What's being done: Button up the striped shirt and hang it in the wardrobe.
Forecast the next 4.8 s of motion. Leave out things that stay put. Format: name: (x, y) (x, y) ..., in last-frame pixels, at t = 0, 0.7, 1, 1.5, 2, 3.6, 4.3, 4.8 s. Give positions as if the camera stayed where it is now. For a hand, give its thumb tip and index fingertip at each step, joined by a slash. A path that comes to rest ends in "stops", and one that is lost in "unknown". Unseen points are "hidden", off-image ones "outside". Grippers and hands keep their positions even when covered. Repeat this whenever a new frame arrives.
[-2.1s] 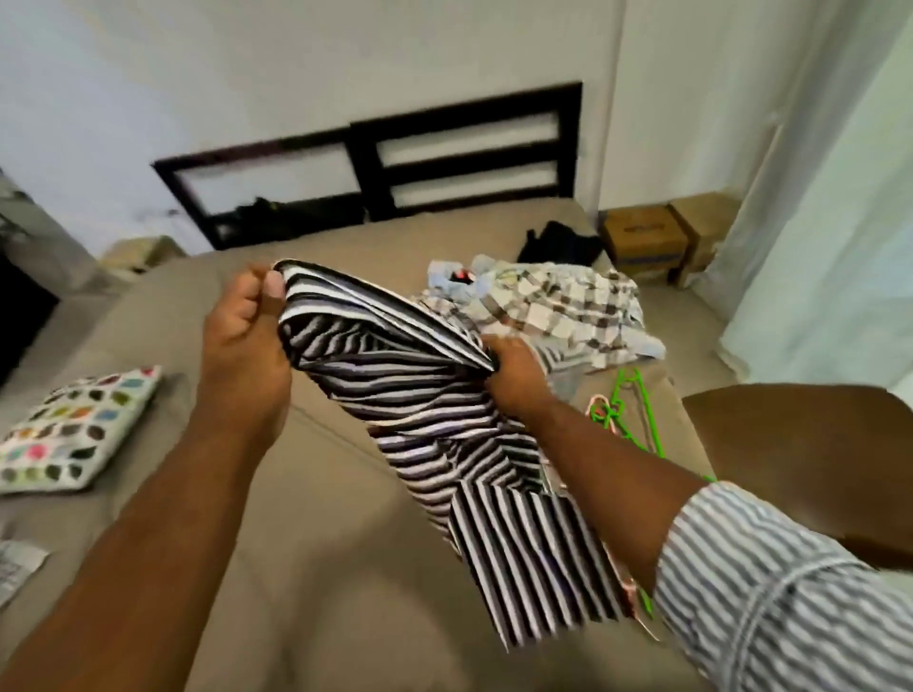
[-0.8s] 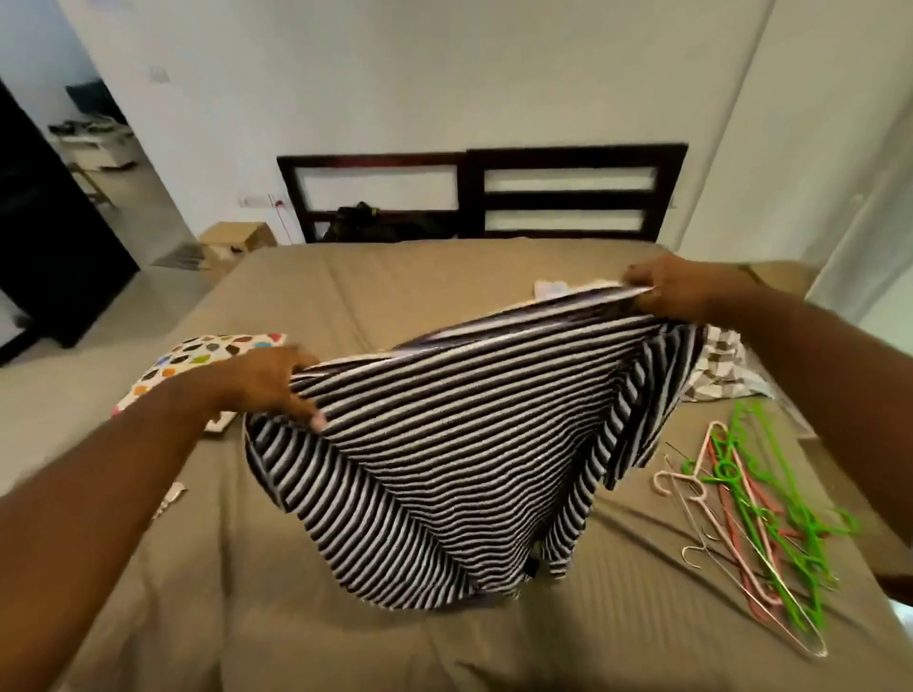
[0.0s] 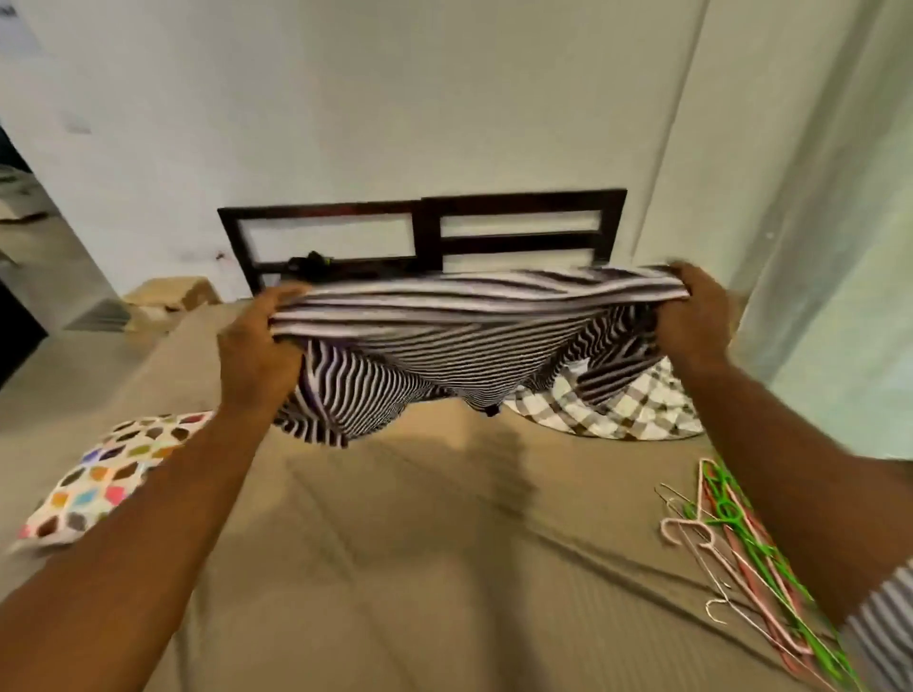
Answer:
striped short-sleeved shirt: (471, 342) (458, 564) (456, 566) (475, 559) (488, 563) (375, 585) (410, 580) (425, 577)
left hand: (289, 334)/(303, 288) outside/(354, 691) (452, 645)/(456, 631) (515, 591)/(520, 573) (532, 588)/(563, 571) outside outside/(535, 670) (557, 670)/outside
right hand: (667, 289)/(652, 264) (607, 642)/(597, 625) (539, 604)/(532, 580) (579, 610)/(564, 601) (540, 580)/(537, 578) (494, 634)/(478, 632) (534, 659)/(528, 642) (521, 532)/(510, 545)

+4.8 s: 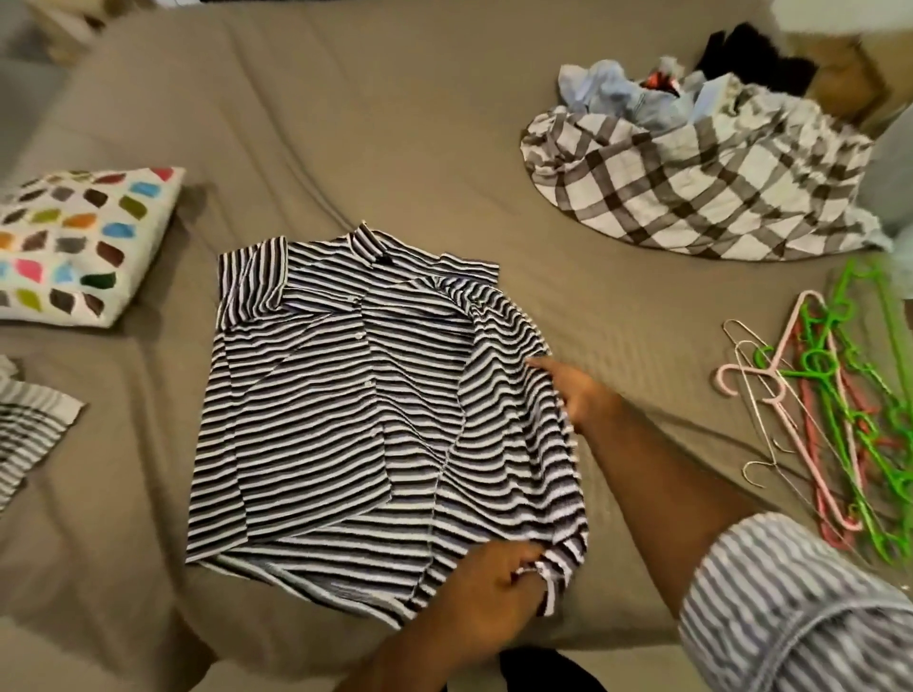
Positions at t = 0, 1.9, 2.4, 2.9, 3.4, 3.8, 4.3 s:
striped short-sleeved shirt: (388, 417) (399, 381) (435, 393) (435, 387) (424, 386) stops
left hand: (548, 570)/(546, 600) (496, 494)/(465, 492) (569, 512)/(559, 518) (456, 489)/(439, 460) (406, 548)/(415, 547) (428, 496)/(428, 478) (424, 503)/(427, 499)
right hand: (531, 366)/(513, 379) (501, 240)/(518, 221) (586, 307)/(604, 307) (458, 454)/(480, 469) (460, 471)/(464, 465) (444, 496)/(445, 481) (428, 495)/(445, 492)

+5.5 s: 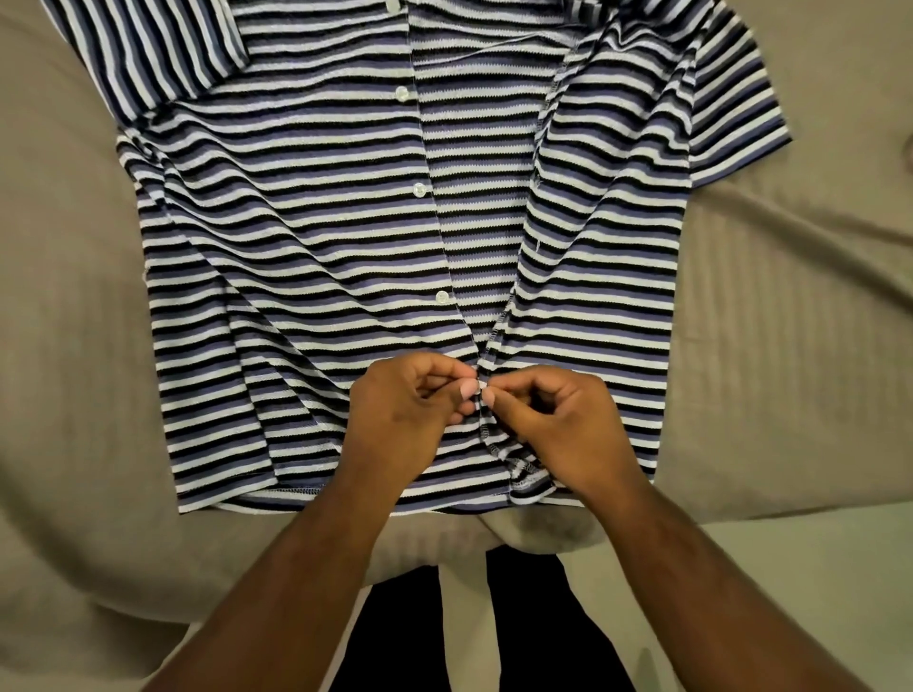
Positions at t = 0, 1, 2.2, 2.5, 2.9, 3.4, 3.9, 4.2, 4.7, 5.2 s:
striped short-sleeved shirt: (428, 211) (430, 214) (428, 215) (428, 210) (427, 210) (423, 235) stops
left hand: (469, 384)/(472, 377) (475, 389)/(472, 375) (470, 390)/(450, 381) (466, 452)/(438, 414) (414, 456)/(420, 460) (424, 382)/(424, 373) (447, 329)/(442, 326) (445, 318)/(447, 313) stops
right hand: (489, 394)/(486, 387) (485, 391)/(484, 383) (491, 396)/(485, 378) (496, 360)/(507, 382) (502, 342)/(517, 375) (464, 325)/(490, 343) (495, 328)/(493, 327) (467, 326)/(468, 320) (458, 329)/(457, 324) (452, 330)/(453, 323)

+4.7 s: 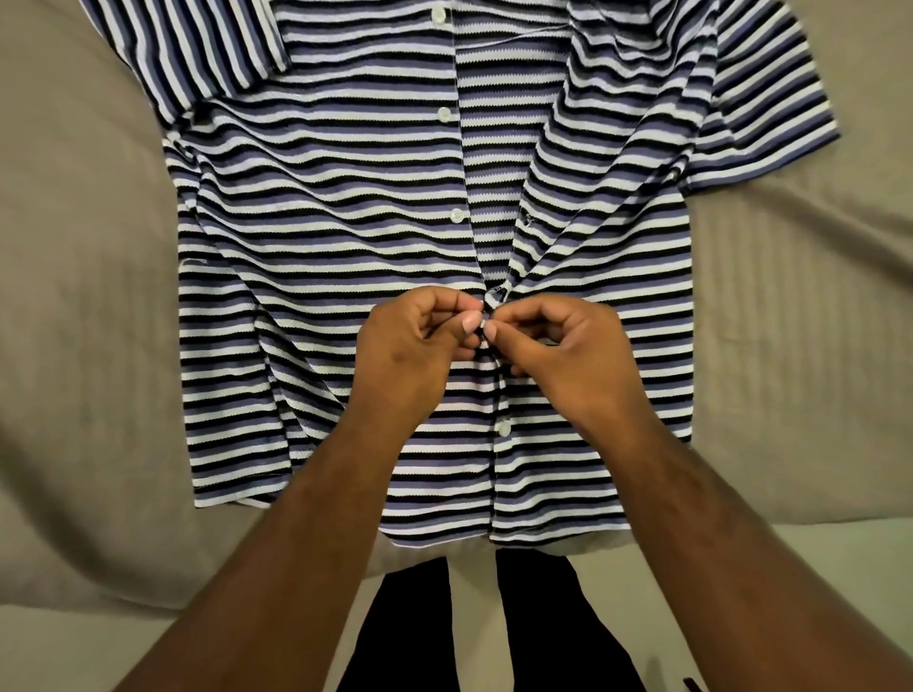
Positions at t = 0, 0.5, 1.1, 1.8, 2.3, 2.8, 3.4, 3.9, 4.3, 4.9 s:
striped short-sleeved shirt: (459, 228) (461, 226) (462, 229) (462, 225) (470, 232) (476, 213) (470, 222) stops
left hand: (470, 315)/(475, 308) (476, 310)/(472, 308) (477, 324)/(459, 311) (463, 255)/(453, 266) (466, 207)/(460, 204) (470, 187)/(471, 185) (465, 198)/(465, 195) (468, 199)/(465, 196) (468, 212)/(463, 194) (457, 213)/(459, 198)
right hand: (492, 325)/(491, 319) (485, 325)/(486, 319) (482, 323)/(493, 332) (496, 217)/(503, 227) (521, 222)/(517, 233) (521, 194)/(526, 178) (490, 202)/(484, 190) (471, 205)/(480, 203) (484, 202)/(478, 198) (484, 201)/(480, 196)

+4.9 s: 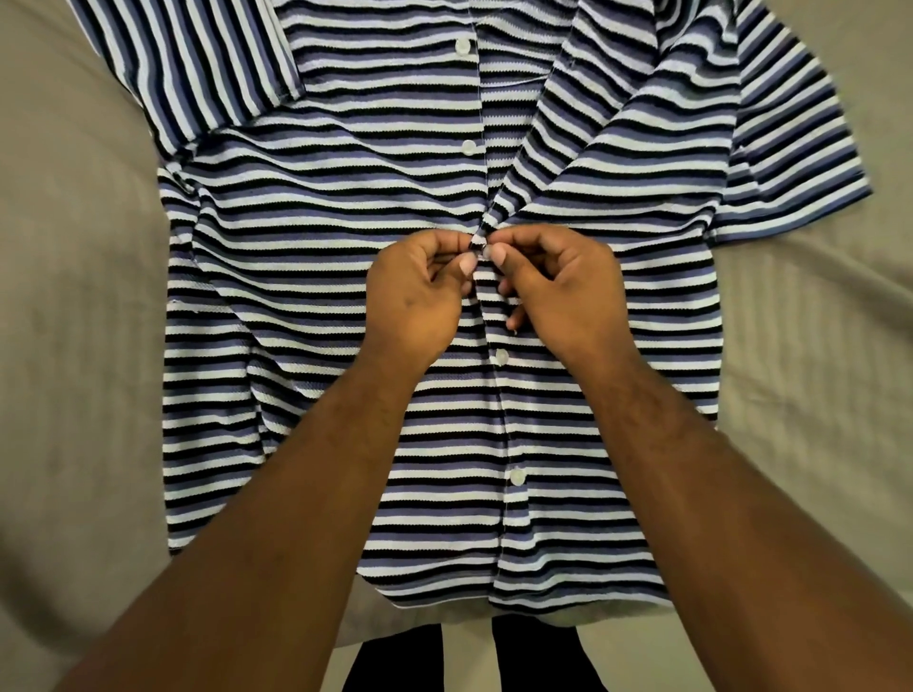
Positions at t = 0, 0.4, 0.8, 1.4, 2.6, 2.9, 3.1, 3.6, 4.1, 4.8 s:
striped short-sleeved shirt: (482, 271) (480, 283) (472, 305) (488, 323) (479, 317) stops
left hand: (469, 256)/(472, 241) (472, 258)/(467, 242) (473, 349)/(471, 333) (473, 252)/(471, 231) (480, 249)/(480, 237) (482, 253)/(478, 242) (483, 253)/(477, 242) (477, 257)/(479, 243) (486, 260)/(481, 241) (476, 259)/(464, 238)
right hand: (499, 247)/(494, 240) (488, 253)/(494, 249) (483, 344)/(489, 346) (488, 240)/(507, 246) (509, 260)/(519, 246) (500, 259)/(506, 250) (499, 261)/(506, 247) (504, 268)/(504, 263) (495, 265)/(500, 260) (482, 272)/(487, 248)

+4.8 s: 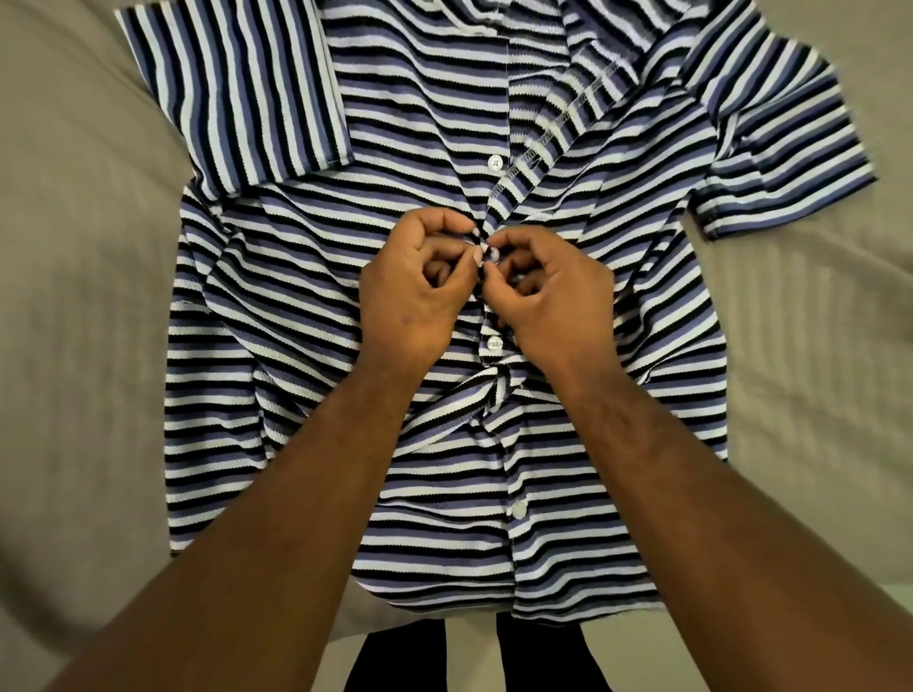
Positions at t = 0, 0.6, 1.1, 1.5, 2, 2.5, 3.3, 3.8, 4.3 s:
striped short-sleeved shirt: (478, 314) (479, 322) (488, 346) (489, 337) (486, 327) stops
left hand: (478, 250)/(466, 229) (472, 258)/(462, 243) (472, 275)/(464, 264) (490, 211)/(488, 184) (480, 187)/(480, 186) (474, 182)/(477, 183) (473, 194)/(480, 194) (481, 189)/(483, 192) (481, 193)/(477, 193)
right hand: (484, 263)/(490, 240) (484, 254)/(500, 262) (502, 249)/(510, 288) (523, 202)/(528, 212) (521, 189)/(523, 175) (506, 196)/(505, 187) (492, 209)/(497, 210) (487, 211)/(495, 214) (501, 214)/(498, 214)

